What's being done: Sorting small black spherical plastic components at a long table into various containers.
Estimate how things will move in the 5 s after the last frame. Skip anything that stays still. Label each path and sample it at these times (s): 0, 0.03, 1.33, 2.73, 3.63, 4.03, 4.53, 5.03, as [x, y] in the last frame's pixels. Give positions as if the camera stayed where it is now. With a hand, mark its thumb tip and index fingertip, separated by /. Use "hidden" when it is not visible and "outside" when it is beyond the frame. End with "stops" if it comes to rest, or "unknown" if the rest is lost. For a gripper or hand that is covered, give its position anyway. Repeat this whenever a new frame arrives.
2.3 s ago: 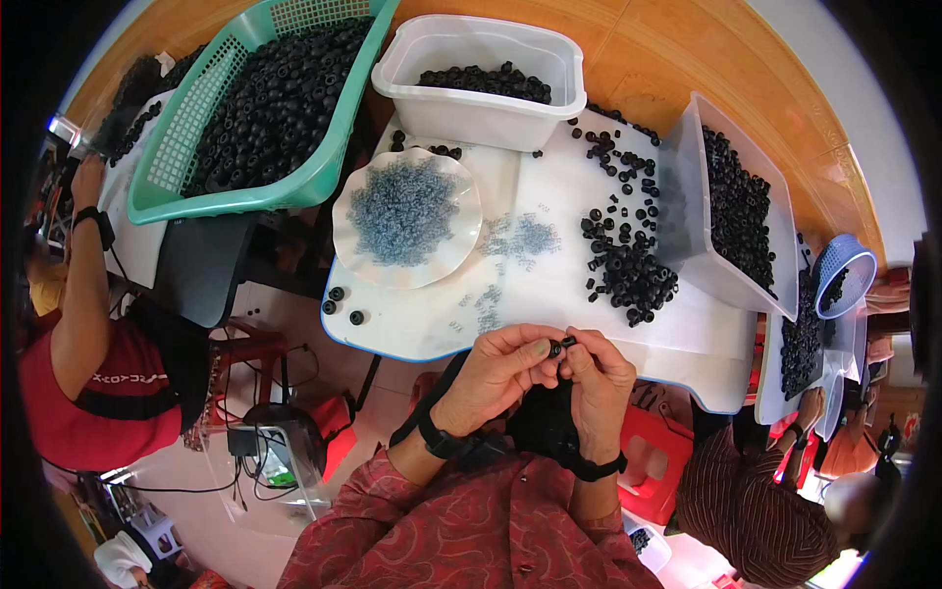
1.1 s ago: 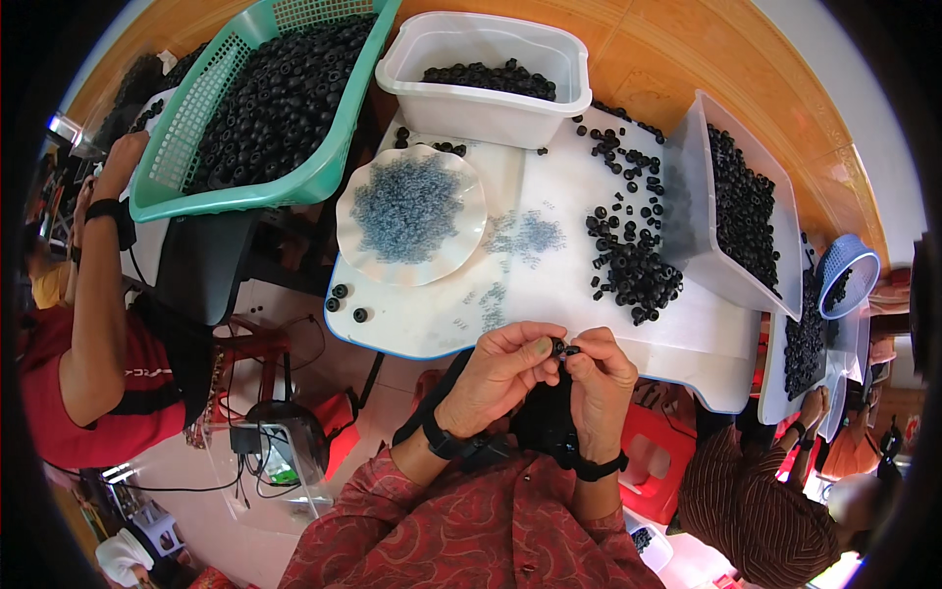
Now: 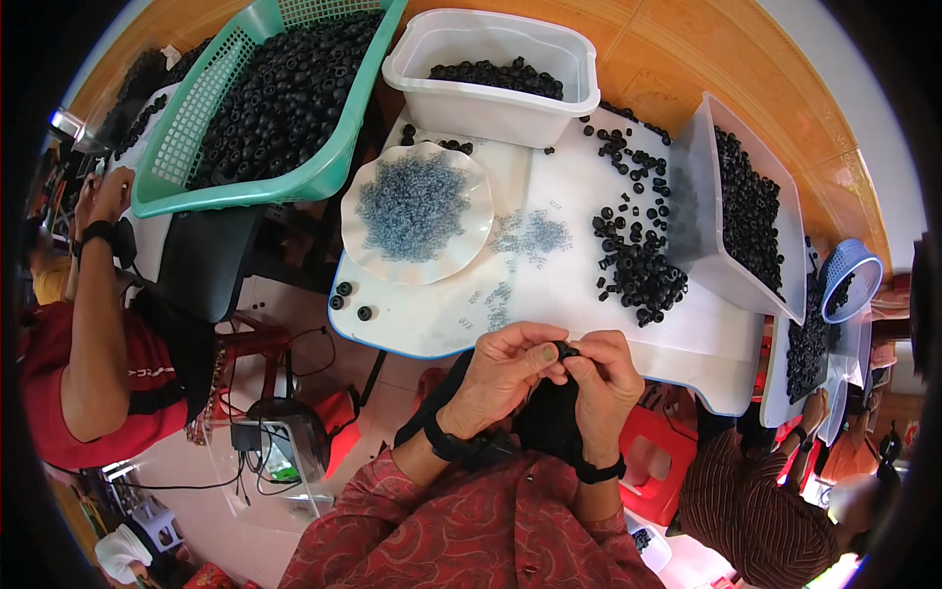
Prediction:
black spherical plastic component: [562, 350] [562, 351] [556, 358] hidden [535, 353] [536, 355] [540, 361] [539, 364]
left hand: [548, 351]/[562, 333] [547, 351]/[561, 333] [540, 353]/[556, 344] [545, 368]/[550, 353] [526, 355]/[545, 334] [530, 363]/[545, 338] [531, 367]/[547, 345] [528, 369]/[545, 348]
right hand: [567, 356]/[576, 347] [567, 357]/[576, 348] [561, 364]/[572, 356] [548, 371]/[558, 367] [512, 377]/[548, 331] [506, 365]/[534, 328] [509, 366]/[534, 327] [513, 370]/[530, 330]

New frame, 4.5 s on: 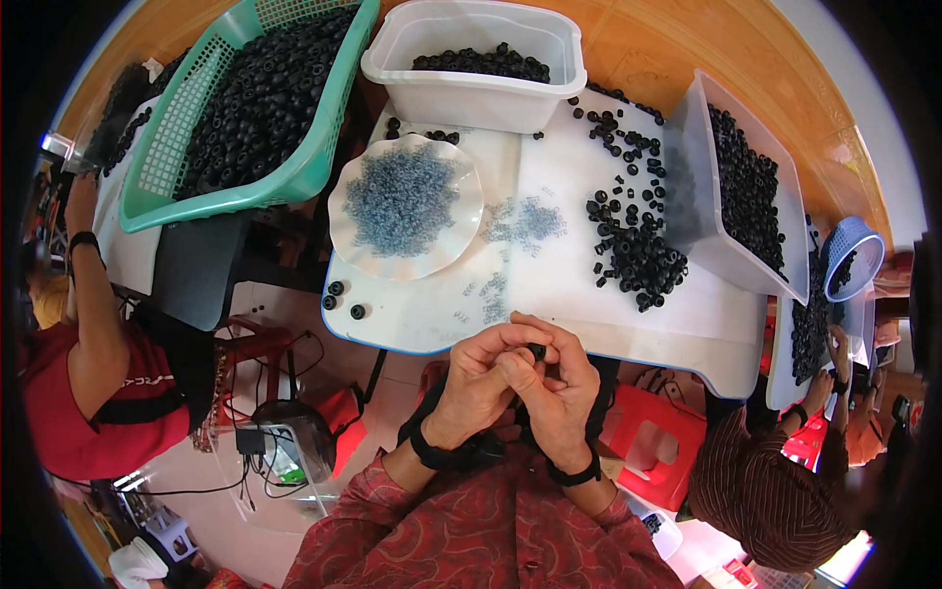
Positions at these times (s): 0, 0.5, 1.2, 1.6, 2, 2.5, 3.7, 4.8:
left hand: [527, 359]/[543, 335] [523, 362]/[541, 339] [496, 346]/[529, 327] [510, 352]/[535, 330] [505, 357]/[532, 336] [501, 358]/[524, 327] [537, 371]/[544, 343] [535, 361]/[536, 335]
right hand: [505, 359]/[528, 318] [509, 363]/[525, 320] [493, 371]/[535, 314] [490, 368]/[536, 313] [494, 371]/[531, 315] [532, 370]/[540, 342] [553, 363]/[558, 347] [538, 363]/[545, 348]

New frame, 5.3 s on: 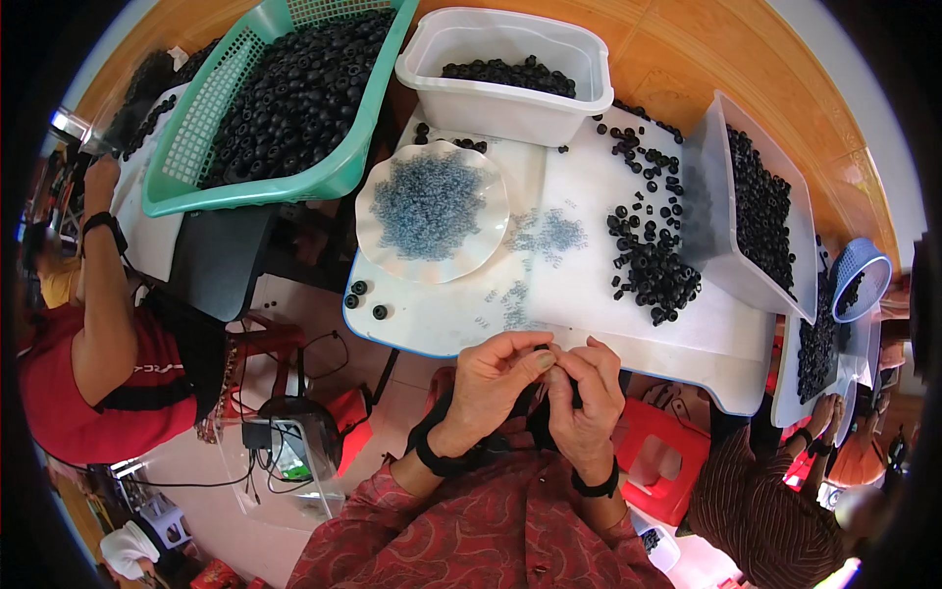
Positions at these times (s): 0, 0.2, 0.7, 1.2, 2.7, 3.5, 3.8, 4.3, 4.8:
black spherical plastic component: [543, 349] [537, 343] [543, 351] [542, 354] [569, 366] [564, 365] [563, 363] [559, 368] [556, 368]
small black cylindrical insert: hidden [561, 360] hidden hidden [580, 367] [574, 366] [574, 364] hidden hidden
left hand: [544, 357]/[548, 337] [528, 343]/[545, 326] [527, 351]/[551, 338] [530, 351]/[554, 340] [565, 382]/[572, 352] [559, 380]/[566, 354] [560, 380]/[566, 352] [558, 377]/[561, 356] [553, 377]/[560, 358]
right hand: [557, 366]/[559, 353] [559, 371]/[578, 343] [503, 371]/[563, 325] [515, 369]/[563, 324] [583, 374]/[582, 360] [578, 371]/[579, 360] [577, 373]/[579, 359] [572, 375]/[573, 364] [568, 376]/[570, 365]

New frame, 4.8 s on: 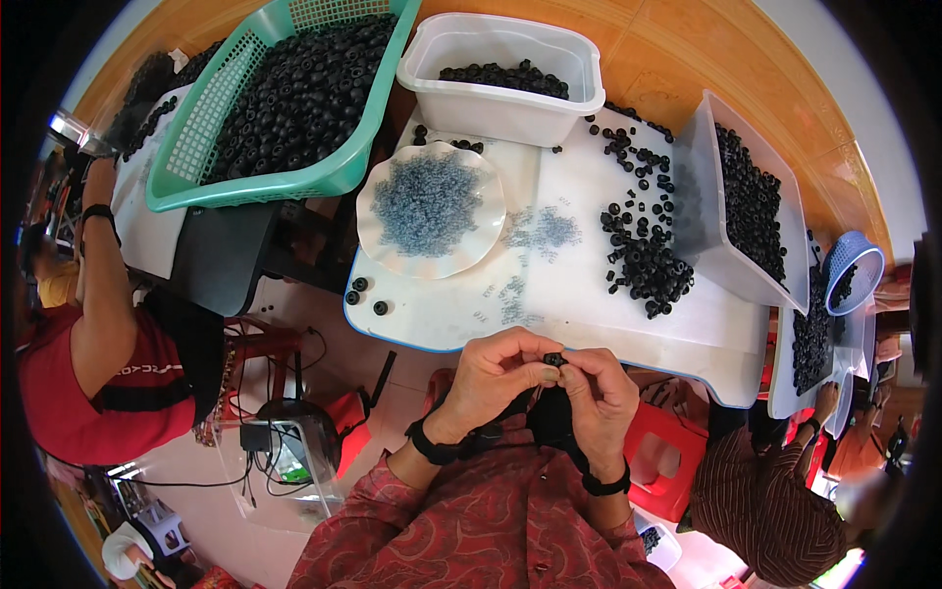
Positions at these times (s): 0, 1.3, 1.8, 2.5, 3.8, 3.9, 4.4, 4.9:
left hand: [551, 369]/[557, 350] [541, 348]/[556, 341] [545, 366]/[558, 339] [543, 370]/[554, 324] [547, 405]/[563, 354] [548, 401]/[564, 352] [549, 397]/[565, 340] [551, 359]/[563, 333]
right hand: [566, 367]/[567, 356] [561, 369]/[565, 354] [560, 369]/[567, 355] [542, 384]/[551, 341] [539, 382]/[556, 367] [542, 380]/[559, 364] [549, 377]/[567, 351] [554, 371]/[573, 340]

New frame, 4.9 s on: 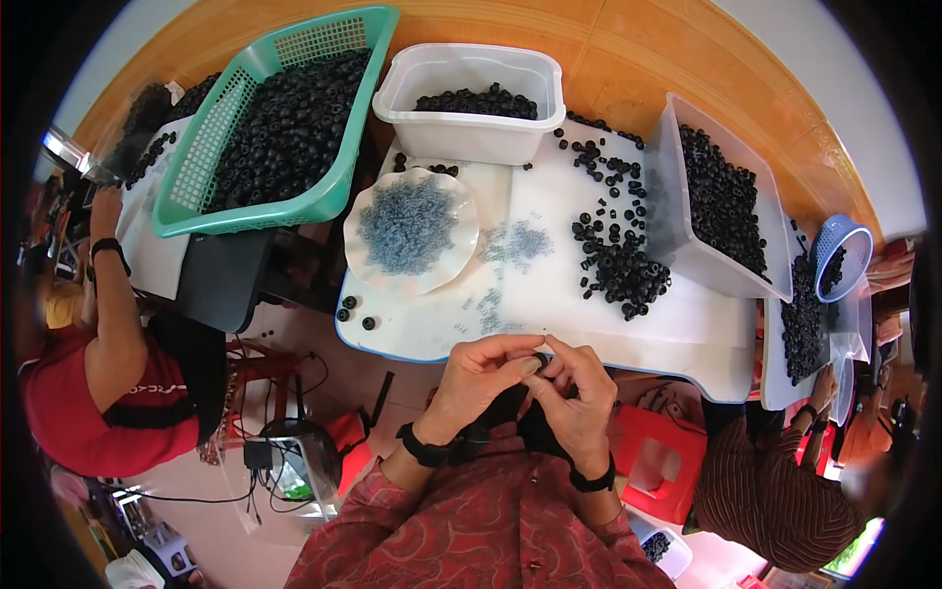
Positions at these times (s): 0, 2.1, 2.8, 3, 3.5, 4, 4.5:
left hand: [529, 363]/[539, 339] [526, 279]/[516, 269] [534, 284]/[527, 280] [550, 315]/[547, 311] [556, 337]/[561, 332] [549, 326]/[557, 329] [548, 327]/[555, 328]
right hand: [533, 374]/[547, 344] [560, 338]/[568, 326] [560, 338]/[568, 325] [566, 339]/[571, 326] [567, 340]/[565, 338] [566, 333]/[561, 332] [560, 336]/[561, 335]

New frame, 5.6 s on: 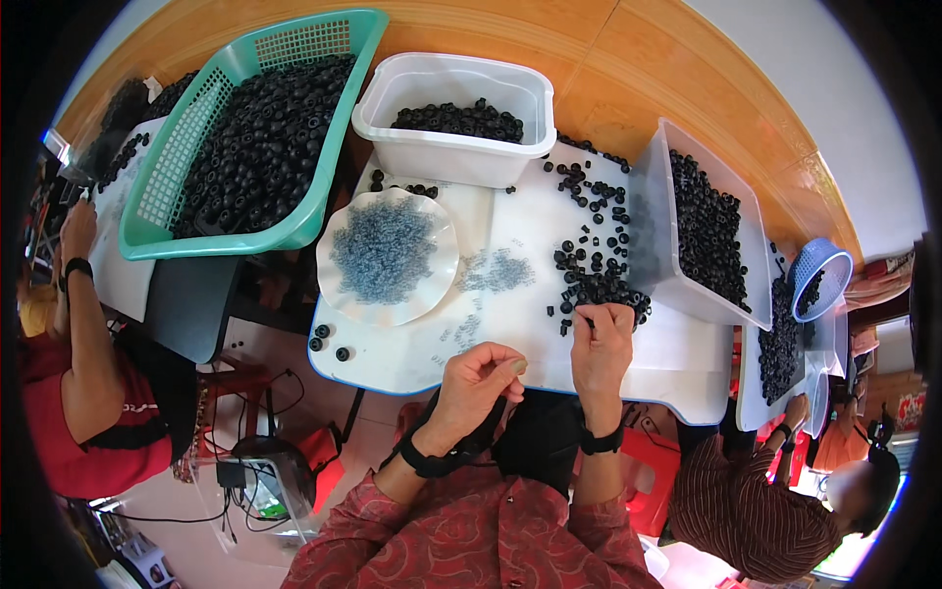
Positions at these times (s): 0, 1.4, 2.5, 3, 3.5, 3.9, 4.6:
black spherical plastic component: hidden [534, 330] [527, 363] [523, 365] [517, 372] hidden hidden
left hand: [518, 362]/[522, 362] [508, 360]/[514, 359] [506, 357]/[514, 354] [509, 361]/[516, 359] [506, 371]/[508, 366] [511, 375]/[523, 359] [486, 359]/[497, 342]
right hand: [584, 319]/[584, 308] [541, 341]/[543, 311] [539, 365]/[521, 354] [535, 369]/[518, 353] [526, 377]/[513, 360] [523, 379]/[512, 361] [536, 317]/[532, 295]

